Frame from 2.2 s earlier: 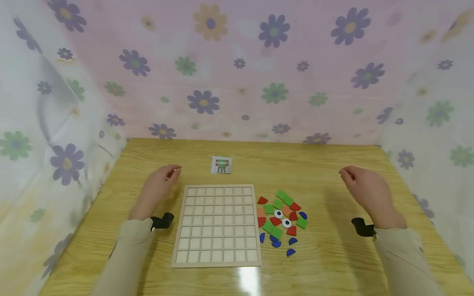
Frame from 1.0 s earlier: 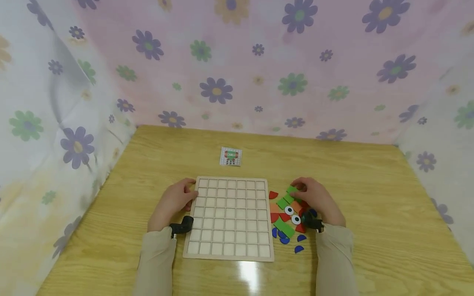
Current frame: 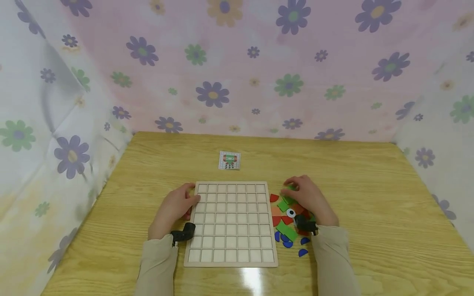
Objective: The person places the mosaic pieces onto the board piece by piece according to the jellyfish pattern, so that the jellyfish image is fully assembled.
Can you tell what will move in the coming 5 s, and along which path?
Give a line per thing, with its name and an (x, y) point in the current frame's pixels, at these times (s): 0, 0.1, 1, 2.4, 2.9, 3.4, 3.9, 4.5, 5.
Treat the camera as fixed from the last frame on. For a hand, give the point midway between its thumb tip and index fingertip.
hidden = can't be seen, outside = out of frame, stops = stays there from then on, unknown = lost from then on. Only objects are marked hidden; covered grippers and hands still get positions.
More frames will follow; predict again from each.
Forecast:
red quarter-circle tile: (274, 198) (274, 198) (273, 195) hidden hidden (253, 190) (229, 192) (217, 194) (215, 196)
right hand: (288, 189) (285, 190) (274, 197) (263, 189) (263, 188) (254, 183) (233, 187) (221, 190) (219, 193)

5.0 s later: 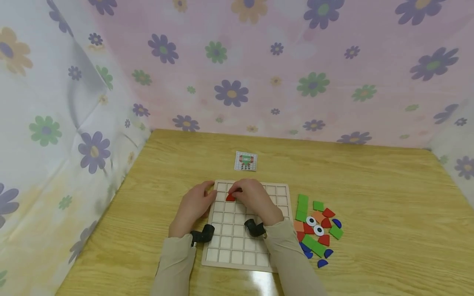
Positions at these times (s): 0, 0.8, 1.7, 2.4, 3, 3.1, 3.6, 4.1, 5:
green square tile: (318, 206) (318, 206) hidden hidden (320, 206) (319, 204) (316, 198) (314, 197) (315, 190)
right hand: (234, 195) (238, 194) (278, 188) (307, 189) (324, 200) (323, 202) (322, 199) (319, 198) (319, 191)

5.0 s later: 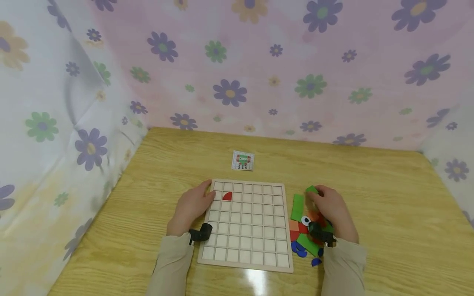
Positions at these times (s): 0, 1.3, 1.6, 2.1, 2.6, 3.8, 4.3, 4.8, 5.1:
green square tile: (311, 190) (285, 187) (278, 186) (273, 186) (265, 188) (240, 194) (238, 196) stops
right hand: (315, 191) (291, 184) (283, 184) (278, 184) (270, 186) (244, 194) stops

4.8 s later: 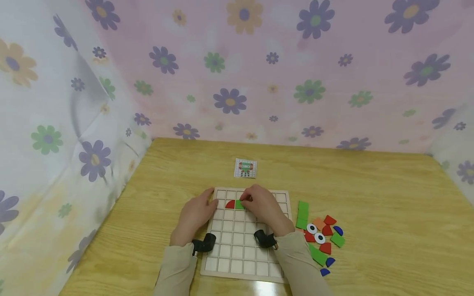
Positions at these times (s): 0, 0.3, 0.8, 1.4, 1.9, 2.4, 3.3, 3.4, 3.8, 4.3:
green square tile: (303, 206) (303, 206) (303, 206) (303, 206) (303, 206) (302, 207) (293, 196) (293, 196) (293, 196) (299, 195)
right hand: (245, 204) (245, 202) (251, 197) (276, 194) (295, 195) (304, 199) (297, 196) (297, 196) (297, 195) (304, 196)

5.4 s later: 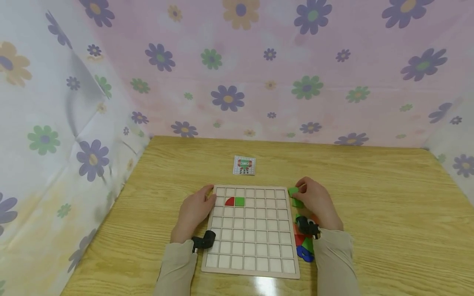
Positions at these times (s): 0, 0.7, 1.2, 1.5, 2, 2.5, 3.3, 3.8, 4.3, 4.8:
green square tile: (293, 192) (290, 188) (277, 189) (270, 191) (262, 194) (253, 198) (249, 201) stops
right hand: (299, 191) (297, 187) (284, 189) (275, 190) (264, 191) (258, 197) (253, 201) (255, 200) (255, 199) (272, 193)

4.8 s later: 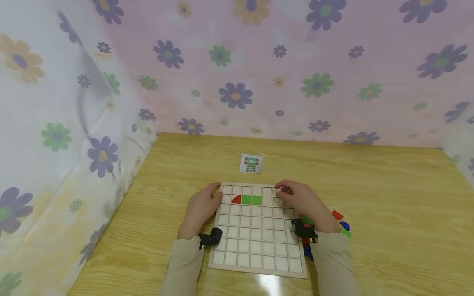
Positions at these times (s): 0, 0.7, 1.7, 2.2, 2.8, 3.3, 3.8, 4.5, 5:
green square tile: (304, 202) (303, 201) (302, 195) (297, 195) (283, 196) (275, 197) (268, 200) stops
right hand: (280, 192) (306, 197) (305, 192) (301, 189) (285, 192) (278, 194) (270, 198) (271, 199) (263, 194)

